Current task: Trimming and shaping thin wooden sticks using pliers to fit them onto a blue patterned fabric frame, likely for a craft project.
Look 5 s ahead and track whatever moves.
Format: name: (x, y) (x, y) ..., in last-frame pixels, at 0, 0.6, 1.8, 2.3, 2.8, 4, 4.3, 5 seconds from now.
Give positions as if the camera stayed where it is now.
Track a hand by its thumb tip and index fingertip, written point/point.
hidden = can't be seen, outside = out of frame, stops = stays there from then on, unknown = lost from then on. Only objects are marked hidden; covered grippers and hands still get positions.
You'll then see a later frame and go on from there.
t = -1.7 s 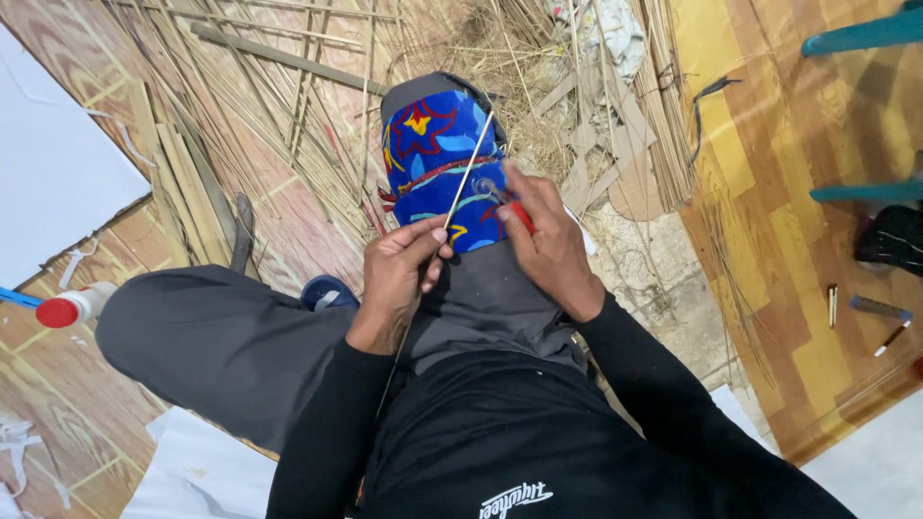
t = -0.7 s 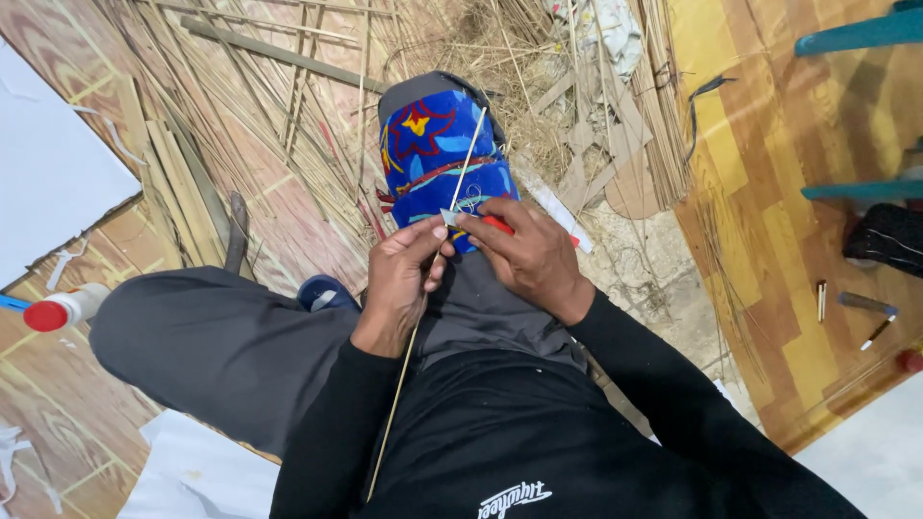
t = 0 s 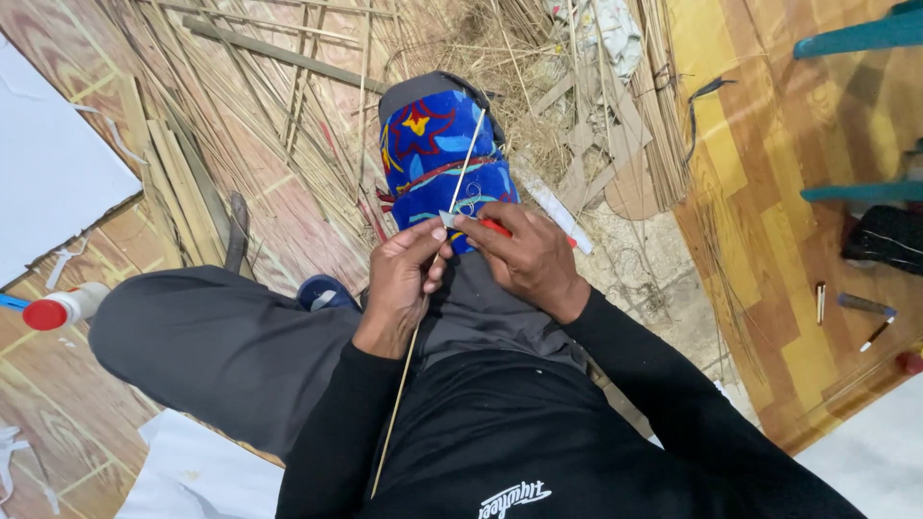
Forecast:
thin bamboo stick: (424, 301) (423, 302) (424, 305) (415, 317) (411, 331) (422, 298) (421, 306) (417, 315)
left hand: (439, 231)/(439, 216) (438, 232)/(439, 218) (438, 232)/(440, 218) (425, 260)/(429, 243) (419, 283)/(423, 265) (432, 232)/(434, 216) (431, 239)/(436, 224) (426, 258)/(434, 241)

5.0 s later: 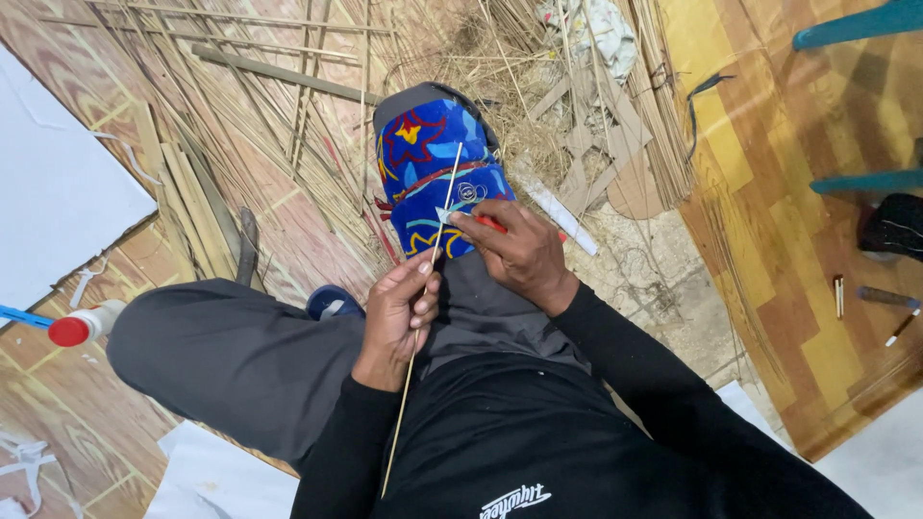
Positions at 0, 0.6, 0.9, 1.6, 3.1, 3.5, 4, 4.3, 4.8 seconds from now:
thin bamboo stick: (418, 320) (406, 366) (400, 380) (417, 311) (421, 330) (425, 332) (422, 320) (417, 318) (411, 326)
red-handled utility knife: (493, 225) (491, 223) (496, 219) (486, 232) (514, 241) (498, 235) (496, 226) (492, 224) (488, 219)
left hand: (425, 264)/(433, 247) (411, 313)/(421, 295) (409, 326)/(418, 309) (425, 244)/(430, 230) (434, 297)/(440, 267) (438, 300)/(443, 271) (433, 288)/(433, 273) (433, 271)/(432, 263) (429, 268)/(430, 262)
right hand: (465, 230)/(450, 215) (464, 227)/(453, 214) (466, 221)/(455, 204) (460, 240)/(445, 226) (483, 227)/(476, 219) (457, 232)/(456, 212) (456, 220)/(455, 203) (449, 219)/(447, 199) (443, 213)/(446, 183)

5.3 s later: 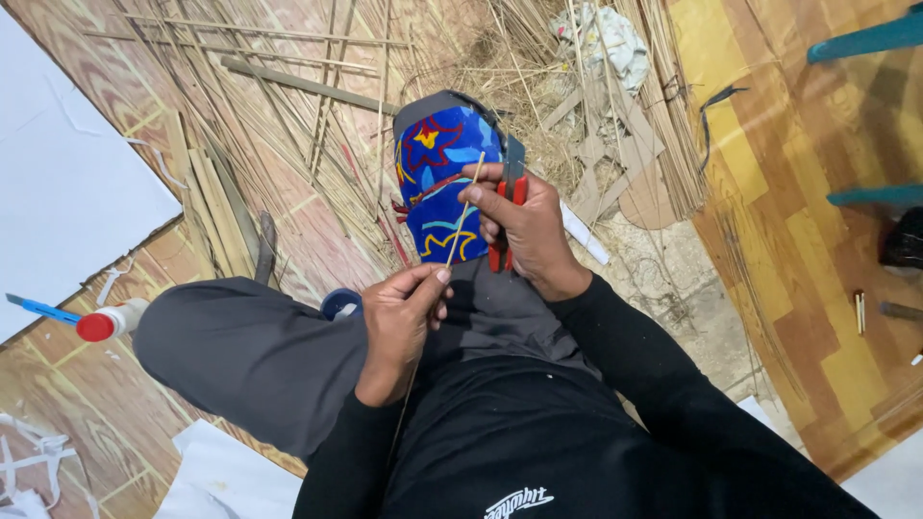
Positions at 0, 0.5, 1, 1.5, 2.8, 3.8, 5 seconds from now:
thin bamboo stick: (425, 329) (430, 326) (431, 331) (429, 324) (432, 307) (449, 308) (471, 269)
red-handled utility knife: (509, 202) (513, 195) (514, 194) (503, 214) (494, 236) (518, 227) (535, 208)
left hand: (443, 273)/(444, 267) (444, 273)/(446, 269) (445, 276)/(447, 271) (440, 271)/(441, 266) (444, 266)/(445, 255) (463, 277)/(465, 264) (461, 285)/(466, 277)
right hand: (470, 189)/(472, 169) (477, 175)/(479, 159) (484, 176)/(476, 163) (458, 204)/(459, 193) (454, 241)/(460, 235) (488, 213)/(488, 214) (503, 192)/(500, 189)

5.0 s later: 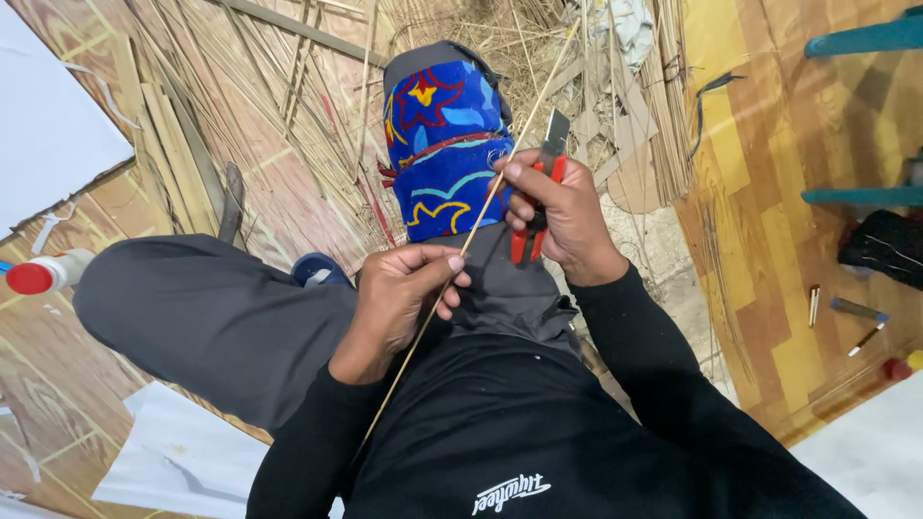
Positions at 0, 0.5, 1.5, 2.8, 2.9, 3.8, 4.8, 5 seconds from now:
thin bamboo stick: (467, 245) (467, 255) (471, 250) (477, 219) (480, 216) (442, 291) (437, 309) (434, 309)
red-handled utility knife: (541, 185) (540, 188) (553, 186) (524, 211) (528, 206) (542, 206) (528, 232) (527, 233)
left hand: (456, 261)/(460, 252) (462, 271)/(461, 262) (455, 278)/(457, 267) (442, 294)/(441, 287) (440, 300)/(439, 291) (417, 325)/(425, 321) (467, 259)/(472, 242) (464, 259)/(469, 248)
right hand: (509, 165)/(504, 160) (514, 169)/(502, 161) (525, 162)/(519, 155) (490, 194)/(496, 188) (496, 188)/(502, 182) (510, 193)/(508, 192) (492, 222)/(499, 225) (492, 222)/(499, 225)

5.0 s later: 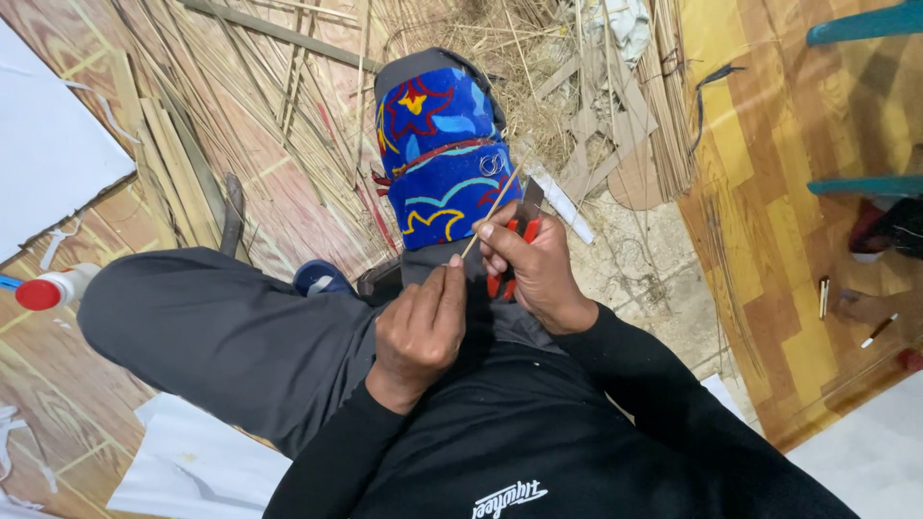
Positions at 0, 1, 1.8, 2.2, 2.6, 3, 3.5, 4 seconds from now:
thin bamboo stick: (427, 317) (429, 297) stops
left hand: (455, 266)/(460, 255) (450, 263)/(450, 254) (453, 228)/(452, 222) (454, 229)/(452, 224) (453, 231)/(451, 224) stops
right hand: (484, 228)/(490, 230) (480, 215)/(486, 211) (475, 233)/(466, 206) (476, 229)/(464, 214) stops

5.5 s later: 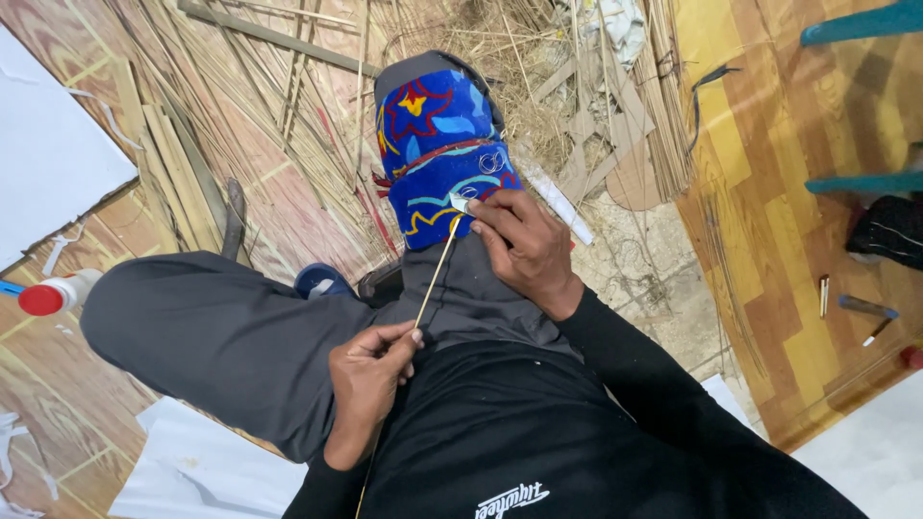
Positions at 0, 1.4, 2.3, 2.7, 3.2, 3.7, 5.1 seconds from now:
thin bamboo stick: (395, 378) (422, 299) (405, 345) (390, 369) (421, 299) (422, 303) (389, 340)
left hand: (413, 337)/(417, 326) (448, 227)/(447, 221) (427, 283)/(424, 272) (412, 312)/(408, 300) (450, 225)/(449, 217) (448, 232)/(447, 221) (402, 284)/(402, 274)

